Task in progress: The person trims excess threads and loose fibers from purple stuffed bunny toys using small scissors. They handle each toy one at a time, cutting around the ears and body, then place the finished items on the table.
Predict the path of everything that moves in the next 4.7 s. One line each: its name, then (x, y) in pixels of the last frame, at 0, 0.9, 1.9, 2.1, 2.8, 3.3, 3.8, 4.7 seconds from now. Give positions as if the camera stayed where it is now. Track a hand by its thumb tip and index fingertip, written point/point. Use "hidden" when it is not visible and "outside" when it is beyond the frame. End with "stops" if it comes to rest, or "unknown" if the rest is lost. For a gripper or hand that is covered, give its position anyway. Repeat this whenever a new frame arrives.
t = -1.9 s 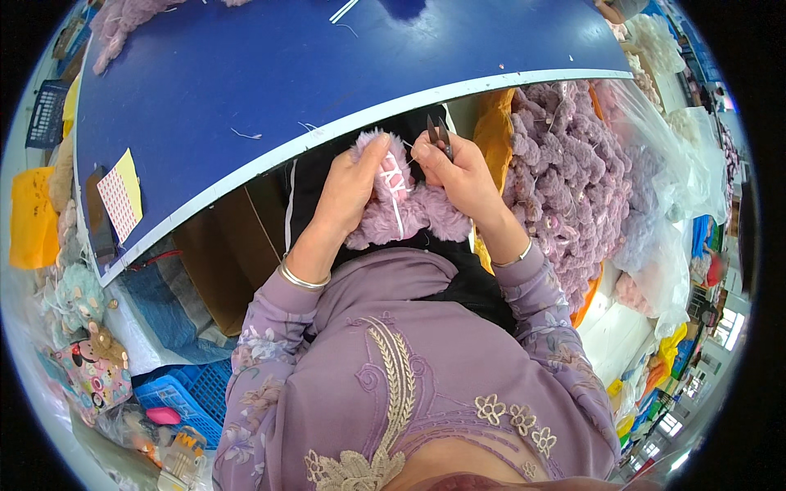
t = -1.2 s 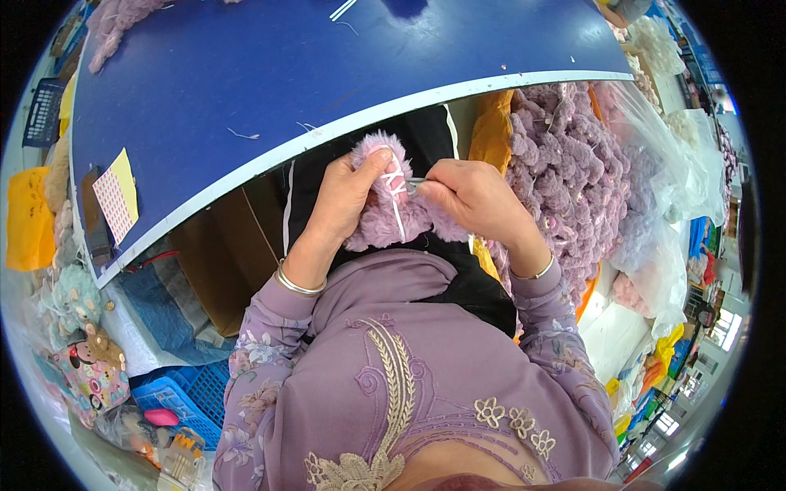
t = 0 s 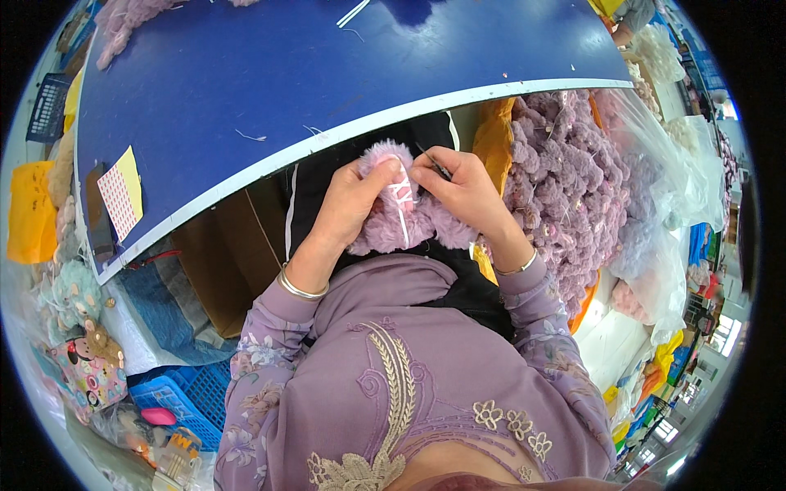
small thread scissors: (436, 166) (426, 164) hidden hidden hidden (496, 187) hidden hidden
purple plush bunny: (399, 212) (416, 212) (401, 199) (414, 195) (443, 197) (434, 221) (430, 157) (643, 133)
left hand: (397, 168)/(402, 176) (419, 190)/(413, 183) (398, 174)/(397, 158) (420, 236)/(416, 196) (449, 201)/(452, 163) (423, 248)/(426, 200) (442, 169)/(431, 134) (448, 125)/(457, 96)
right hand: (419, 168)/(422, 171) (411, 171)/(411, 158) (445, 197)/(441, 171) (440, 176)/(437, 174) (521, 132)/(504, 142) (485, 184)/(469, 193) (482, 207)/(482, 177) (618, 173)/(623, 166)

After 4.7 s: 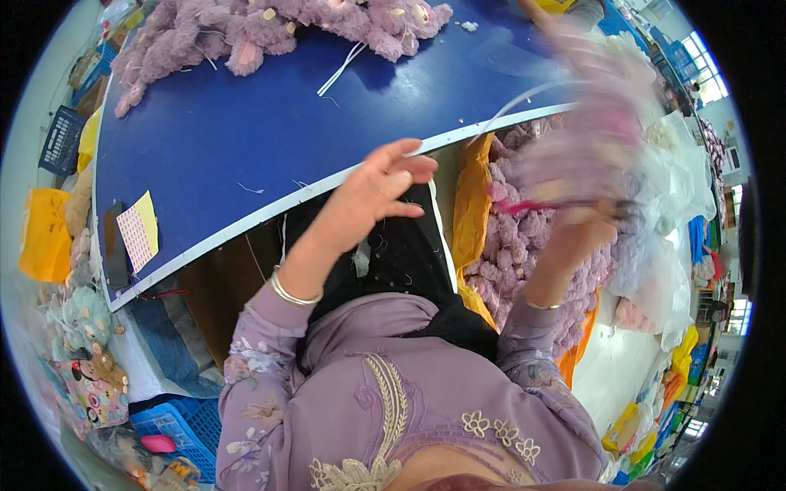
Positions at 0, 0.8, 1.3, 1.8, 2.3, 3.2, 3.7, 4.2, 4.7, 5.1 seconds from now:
small thread scissors: hidden (478, 141) (487, 154) (435, 156) (430, 176) (458, 146) (422, 134) (424, 155) (410, 180) (407, 182)
purple plush bunny: (338, 17) (380, 93) (386, 154) (382, 165) (377, 181) (383, 195) (386, 215) (374, 219) (368, 221) (366, 221)
left hand: (403, 170)/(415, 146) (433, 151)/(431, 146) (382, 197)/(388, 137) (404, 182)/(399, 147) (389, 195)/(385, 154) (405, 213)/(404, 167) (388, 223)/(384, 166) (364, 168)/(374, 172) stops
right hand: (572, 185)/(577, 178) (464, 141)/(458, 138) (450, 159)/(456, 173) (409, 188)/(424, 130) (391, 211)/(407, 156) (420, 152)/(423, 142) (392, 150)/(407, 162) (417, 149)/(409, 167) (398, 189)/(411, 177) (396, 193)/(410, 180)

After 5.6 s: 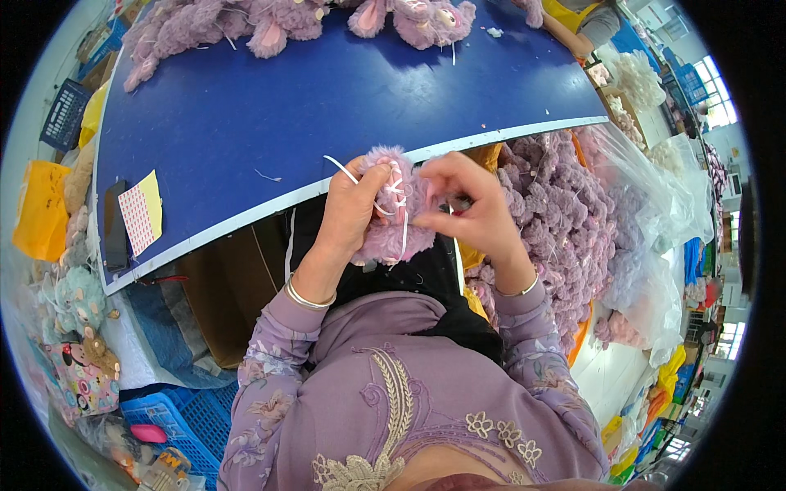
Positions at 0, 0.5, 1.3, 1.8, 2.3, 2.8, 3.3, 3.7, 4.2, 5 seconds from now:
small thread scissors: (456, 201) (427, 190) (495, 148) (421, 194) (420, 193) (420, 193) (422, 190) (512, 162) hidden hidden
purple plush bunny: (397, 215) (396, 218) (403, 219) (400, 216) (397, 215) (397, 217) (397, 218) (401, 222) (412, 205) (446, 154)
left hand: (384, 163)/(394, 169) (386, 164)/(393, 172) (384, 167)/(391, 171) (380, 163)/(387, 167) (379, 162)/(386, 166) (380, 164)/(387, 169) (382, 168)/(390, 171) (375, 166)/(385, 169) (348, 141)/(372, 139) (387, 131)/(394, 124)
right hand: (425, 211)/(430, 183) (417, 193)/(422, 185) (471, 161)/(463, 176) (424, 209)/(440, 211) (421, 203)/(438, 204) (421, 201)/(439, 207) (424, 197)/(434, 202) (484, 156)/(478, 160) (419, 238)/(423, 184) (498, 177)/(500, 170)

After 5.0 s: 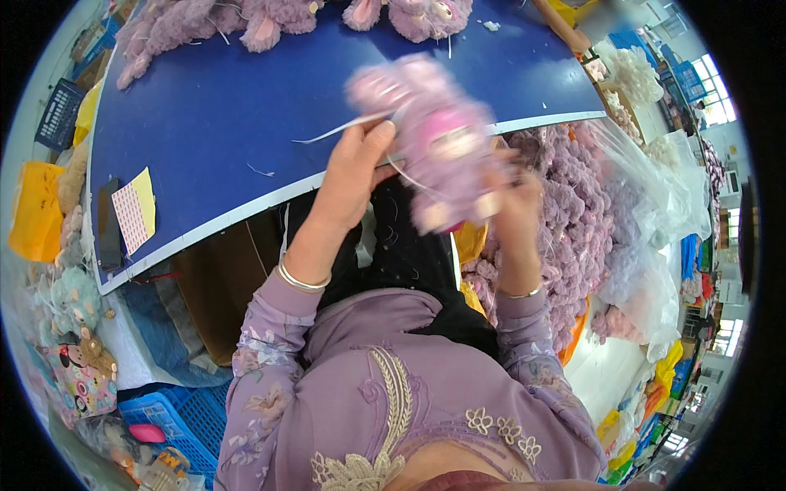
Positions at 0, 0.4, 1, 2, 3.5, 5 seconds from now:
small thread scissors: hidden (533, 116) (506, 102) (497, 118) (496, 94) hidden
purple plush bunny: (442, 147) (663, 206) hidden hidden hidden hidden
purple plush bunny: hidden hidden hidden hidden outside (248, 58)
heap of purple plush bunnies: (264, 17) (264, 17) outside (396, 7) (434, 20) (434, 20)
left hand: (382, 124)/(389, 117) (360, 36)/(343, 21) outside/(135, 2) outside (297, 35)/(281, 14) (254, 0)/(251, 1)
right hand: (495, 170)/(497, 163) (524, 109)/(504, 108) (494, 98)/(481, 104) (485, 108)/(478, 115) (483, 90)/(476, 98) (490, 122)/(495, 108)

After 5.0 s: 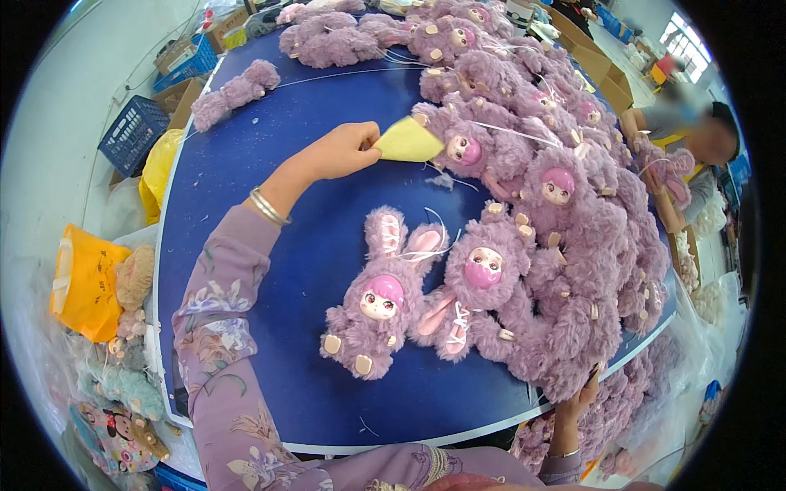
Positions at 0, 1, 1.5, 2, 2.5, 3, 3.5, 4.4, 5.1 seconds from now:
small thread scissors: hidden hidden hidden hidden hidden hidden hidden (522, 443) (540, 432)
purple plush bunny: (235, 95) (242, 86) (259, 67) (438, 75) (361, 135) (527, 445) (526, 403) (481, 455) (479, 458)
yellow paper slip: (409, 141) (171, 249) stops
left hand: (376, 151)/(371, 149) (243, 95)/(218, 79) (276, 77)/(257, 68) (420, 99)/(427, 77) (335, 168)/(345, 125) (488, 445)/(521, 426) (441, 405)/(459, 379) (484, 478)/(489, 445) (493, 430)/(493, 426)
right hand: (576, 371)/(586, 351) (582, 381)/(599, 365) (576, 391)/(592, 375) (571, 380)/(576, 365) (579, 356)/(571, 361) (561, 466)/(565, 418) (544, 440)/(549, 403) (500, 452)/(507, 439) (525, 431)/(516, 431)

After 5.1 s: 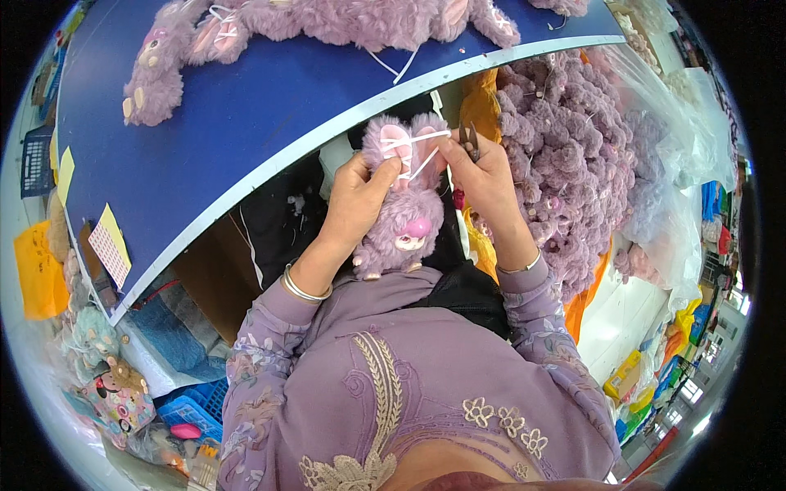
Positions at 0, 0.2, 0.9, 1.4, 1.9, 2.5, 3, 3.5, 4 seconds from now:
small thread scissors: (469, 144) (449, 136) (454, 149) (456, 140) (466, 152) (493, 134) (435, 159) (431, 156) (433, 180)
left hand: (396, 161)/(401, 162) (400, 161)/(406, 161) (400, 164)/(406, 157) (402, 167)/(408, 157) (405, 166)/(411, 158) (413, 147)/(421, 155) (406, 145)/(415, 152) (405, 147)/(415, 153) (396, 143)/(409, 151)
right hand: (438, 143)/(431, 153) (427, 133)/(426, 138) (428, 149)/(430, 140) (435, 154)/(438, 144) (442, 154)/(443, 141) (463, 144)/(461, 147) (442, 172)/(446, 163) (439, 168)/(441, 156) (434, 199)/(447, 185)

